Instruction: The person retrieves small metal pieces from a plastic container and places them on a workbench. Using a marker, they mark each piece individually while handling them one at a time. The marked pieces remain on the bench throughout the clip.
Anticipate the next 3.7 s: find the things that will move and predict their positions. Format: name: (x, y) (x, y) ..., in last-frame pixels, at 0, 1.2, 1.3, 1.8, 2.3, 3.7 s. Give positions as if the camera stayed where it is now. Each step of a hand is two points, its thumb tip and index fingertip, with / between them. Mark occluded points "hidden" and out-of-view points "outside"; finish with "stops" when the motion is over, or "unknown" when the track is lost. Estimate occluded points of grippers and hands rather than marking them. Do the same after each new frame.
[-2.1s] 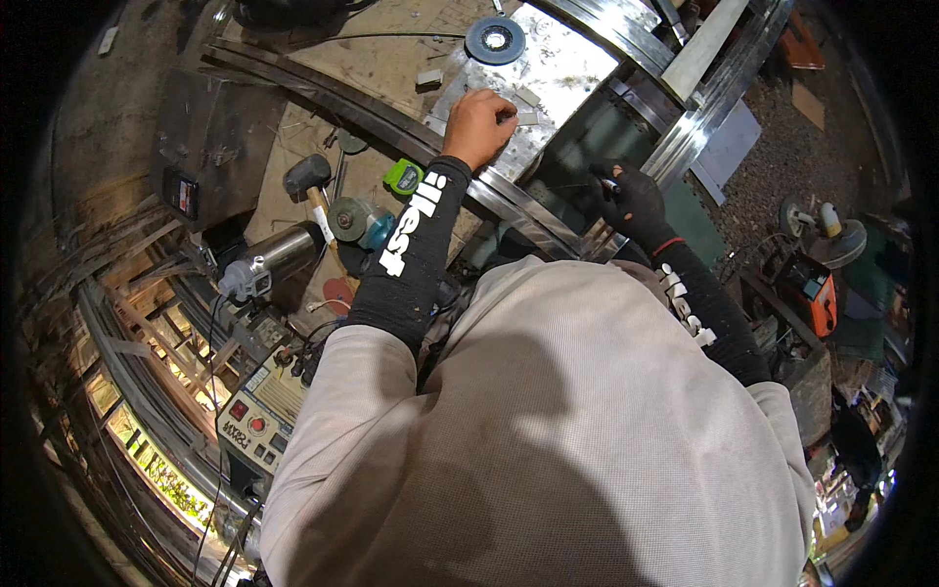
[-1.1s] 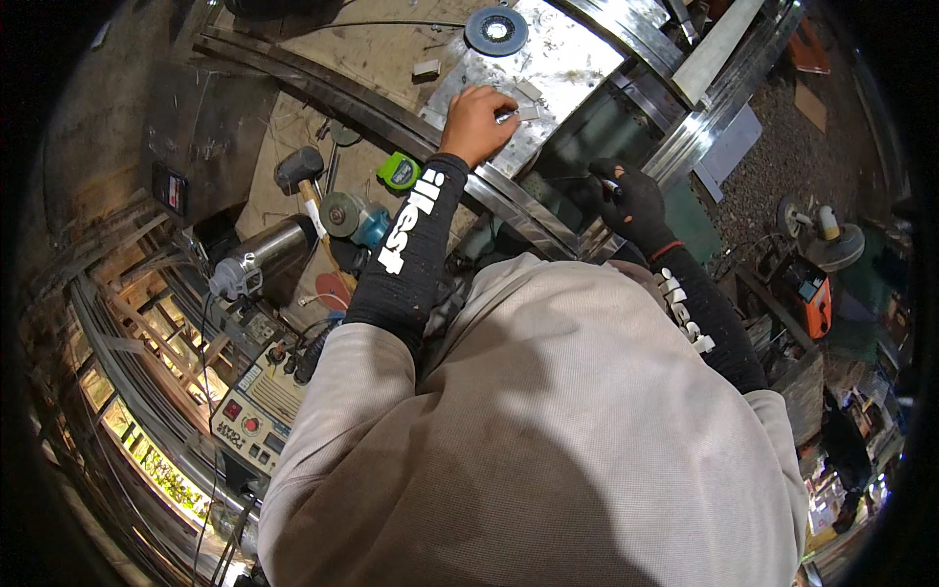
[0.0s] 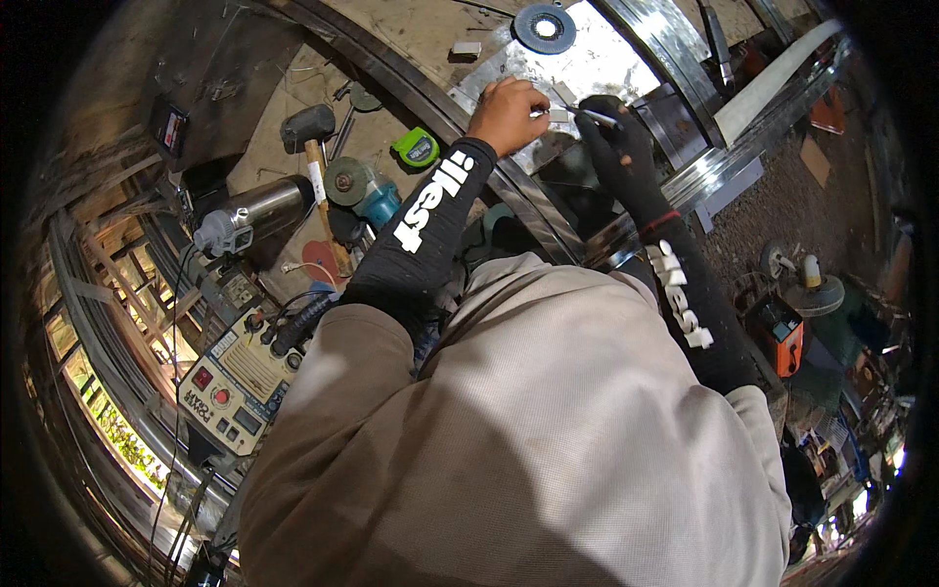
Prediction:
slim marker pen: (594, 116) (556, 106) (555, 106) (604, 125) (621, 209) (614, 204)
small shiny metal block: (538, 113) (539, 113) (539, 113) (540, 115) (541, 127) (466, 46)
small flat metal piece: (559, 116) hidden hidden (560, 115) hidden (563, 92)
left hand: (545, 119)/(542, 110) (543, 119)/(544, 108) (543, 119)/(544, 108) (546, 119)/(543, 111) (549, 134)/(546, 122) (483, 55)/(479, 46)
right hand: (583, 122)/(584, 111) (560, 119)/(557, 102) (560, 122)/(556, 102) (593, 132)/(593, 121) (607, 204)/(611, 192) (606, 200)/(608, 187)

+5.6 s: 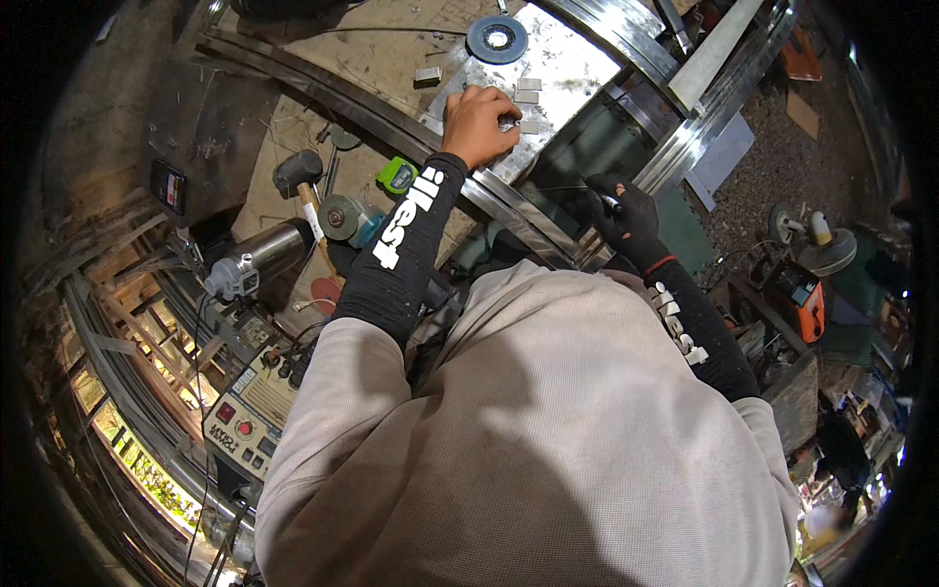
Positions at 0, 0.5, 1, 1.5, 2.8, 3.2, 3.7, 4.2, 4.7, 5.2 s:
slim marker pen: (607, 200) (608, 143) (548, 112) (537, 113) (575, 119) (538, 118) (556, 106) (470, 78) (468, 72) (547, 112)
small shiny metal block: (508, 123) (511, 118) (512, 120) (514, 120) (511, 117) (416, 103) (424, 95) (413, 97) (415, 95) (451, 103)
left hand: (516, 129)/(515, 118) (520, 125)/(518, 117) (518, 124)/(519, 115) (518, 126)/(520, 114) (521, 122)/(519, 113) (435, 92)/(429, 83) (435, 88)/(426, 84) (422, 89)/(409, 85) (424, 88)/(411, 84) (465, 98)/(459, 89)
right hand: (595, 196)/(593, 180) (593, 144)/(590, 134) (537, 120)/(542, 106) (534, 118)/(537, 107) (564, 129)/(556, 117) (542, 126)/(532, 128) (541, 119)/(544, 108) (469, 88)/(462, 77) (468, 79)/(457, 69) (547, 118)/(536, 106)

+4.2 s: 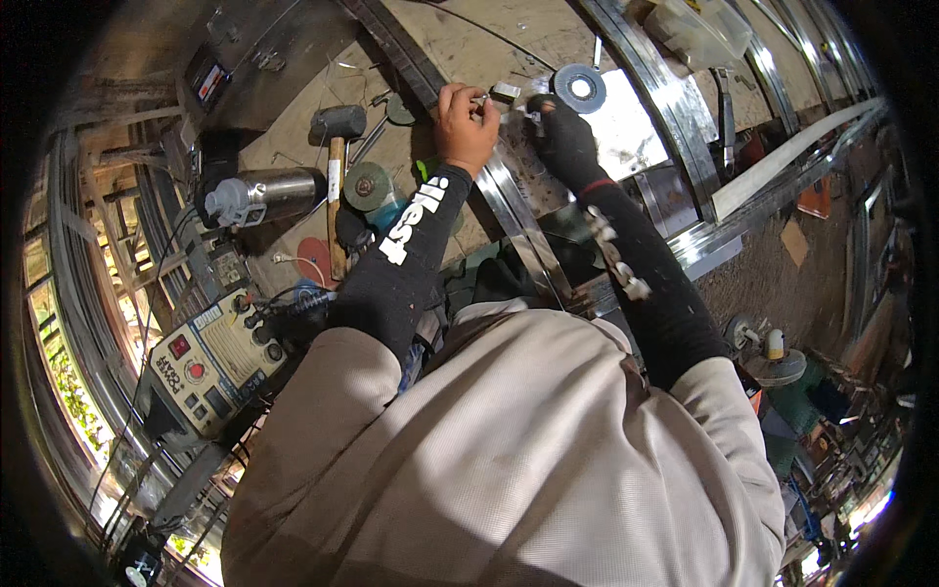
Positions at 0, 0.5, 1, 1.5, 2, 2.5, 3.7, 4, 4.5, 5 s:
slim marker pen: (537, 114) (536, 107) (588, 173) (589, 181) (593, 194) (607, 202) (592, 169) (578, 170) (579, 165) hidden
small shiny metal block: (478, 107) (481, 106) (511, 129) (539, 155) (542, 157) (542, 160) (547, 160) stops
left hand: (490, 104)/(481, 95) (492, 104)/(483, 95) (525, 130)/(523, 120) (548, 161)/(548, 152) stops
right hand: (532, 123)/(531, 110) (533, 113)/(528, 100) (585, 178)/(581, 164) (584, 189)/(580, 171) (580, 211)/(583, 188) (590, 204)/(597, 189) (582, 168)/(590, 165) (574, 169)/(583, 165) (568, 166)/(577, 159) (567, 168)/(573, 157)

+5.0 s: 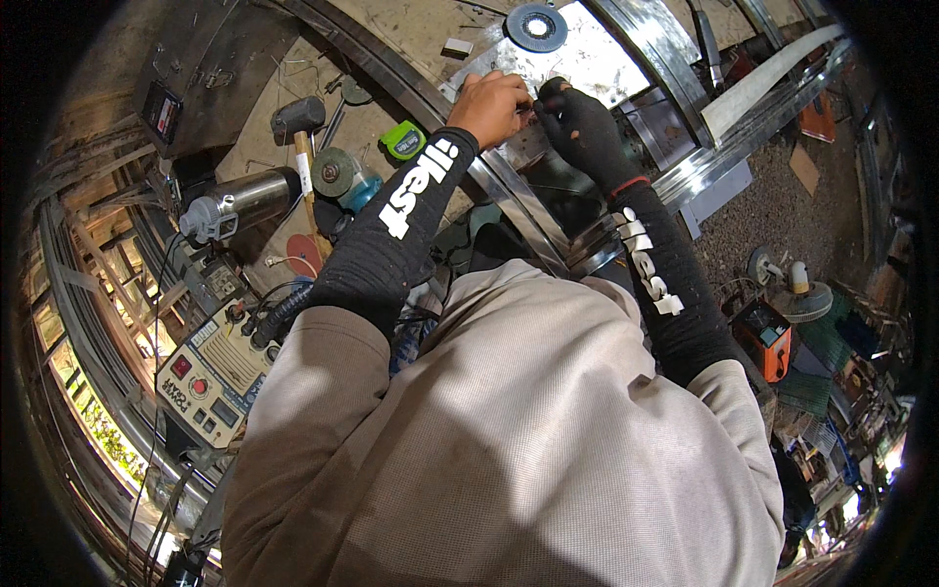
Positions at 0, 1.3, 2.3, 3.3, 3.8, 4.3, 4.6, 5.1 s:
slim marker pen: hidden (569, 103) hidden hidden (677, 47) (671, 46) (675, 48) (698, 52)
small shiny metal block: (524, 109) (461, 80) (453, 84) stops
left hand: (524, 115)/(526, 104) (472, 80)/(466, 71) (466, 82)/(459, 70) stops
right hand: (540, 112)/(544, 99) (559, 119)/(551, 118) (641, 69)/(653, 64) (644, 67)/(652, 65) (652, 58)/(658, 64) (656, 61)/(655, 62) (659, 60)/(656, 58) (671, 64)/(677, 57)

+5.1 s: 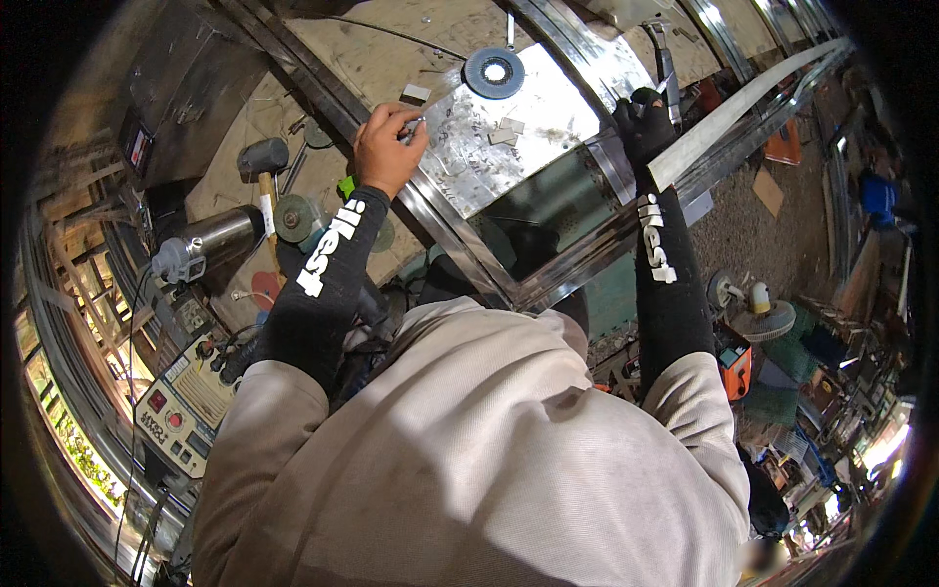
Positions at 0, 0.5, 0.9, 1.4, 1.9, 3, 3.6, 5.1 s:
slim marker pen: (659, 91) (665, 87) (653, 81) (653, 81) (643, 77) (669, 87) hidden hidden
small shiny metal block: (409, 129) (406, 131) (406, 131) (406, 132) (402, 133) (401, 131) (407, 167) (401, 164)
left hand: (421, 127)/(417, 115) (417, 129)/(413, 117) (417, 128)/(413, 116) (420, 129)/(415, 119) (415, 130)/(412, 119) (416, 126)/(408, 118) (420, 159)/(410, 156) (412, 157)/(401, 156)
right hand: (629, 104)/(637, 97) (633, 110)/(639, 102) (635, 109)/(641, 101) (635, 107)/(639, 98) (637, 99)/(641, 90) (639, 104)/(642, 93) (624, 97)/(618, 88) (597, 102)/(600, 106)

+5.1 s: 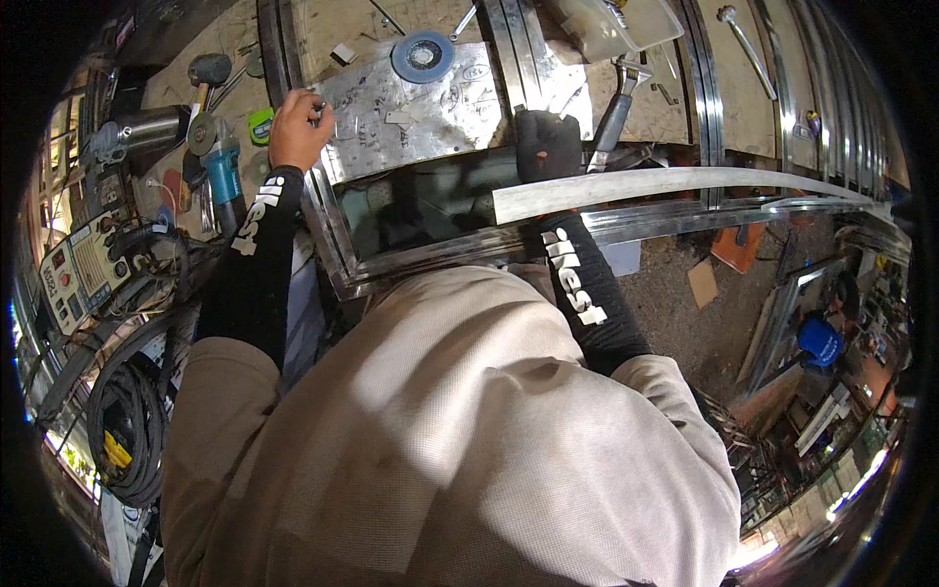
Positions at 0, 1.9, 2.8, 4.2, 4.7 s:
right hand: (521, 118)/(527, 124) (520, 132)/(526, 129) (522, 123)/(535, 119) (552, 130)/(568, 132) (553, 127)/(563, 130)

